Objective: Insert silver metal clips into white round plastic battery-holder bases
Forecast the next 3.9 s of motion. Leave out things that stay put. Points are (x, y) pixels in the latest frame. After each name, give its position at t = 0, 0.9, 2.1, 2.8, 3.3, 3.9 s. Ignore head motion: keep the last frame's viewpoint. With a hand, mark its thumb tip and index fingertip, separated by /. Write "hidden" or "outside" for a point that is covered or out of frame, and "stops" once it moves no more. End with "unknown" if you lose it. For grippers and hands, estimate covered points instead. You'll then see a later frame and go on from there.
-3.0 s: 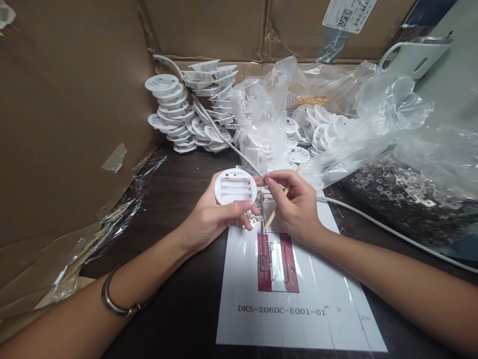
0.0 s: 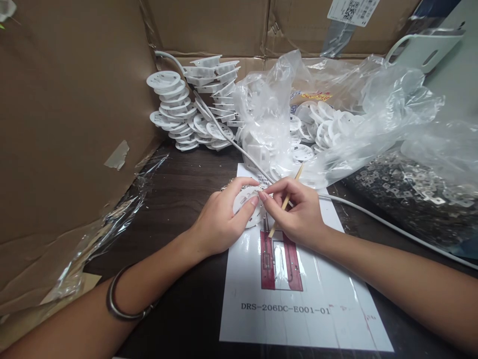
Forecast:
white round plastic battery-holder base: (249, 205) (246, 208) (244, 216) stops
thin wooden stick: (286, 200) (283, 201) (285, 186) stops
left hand: (259, 197)/(258, 186) (258, 196)/(257, 197) (261, 207)/(261, 206) (261, 208)/(259, 209) (262, 206)/(258, 208) (259, 201)/(259, 206)
right hand: (262, 196)/(266, 201) (274, 189)/(273, 185) (269, 188)/(280, 177) (268, 189)/(280, 179) (271, 187)/(281, 179) (265, 190)/(278, 182)

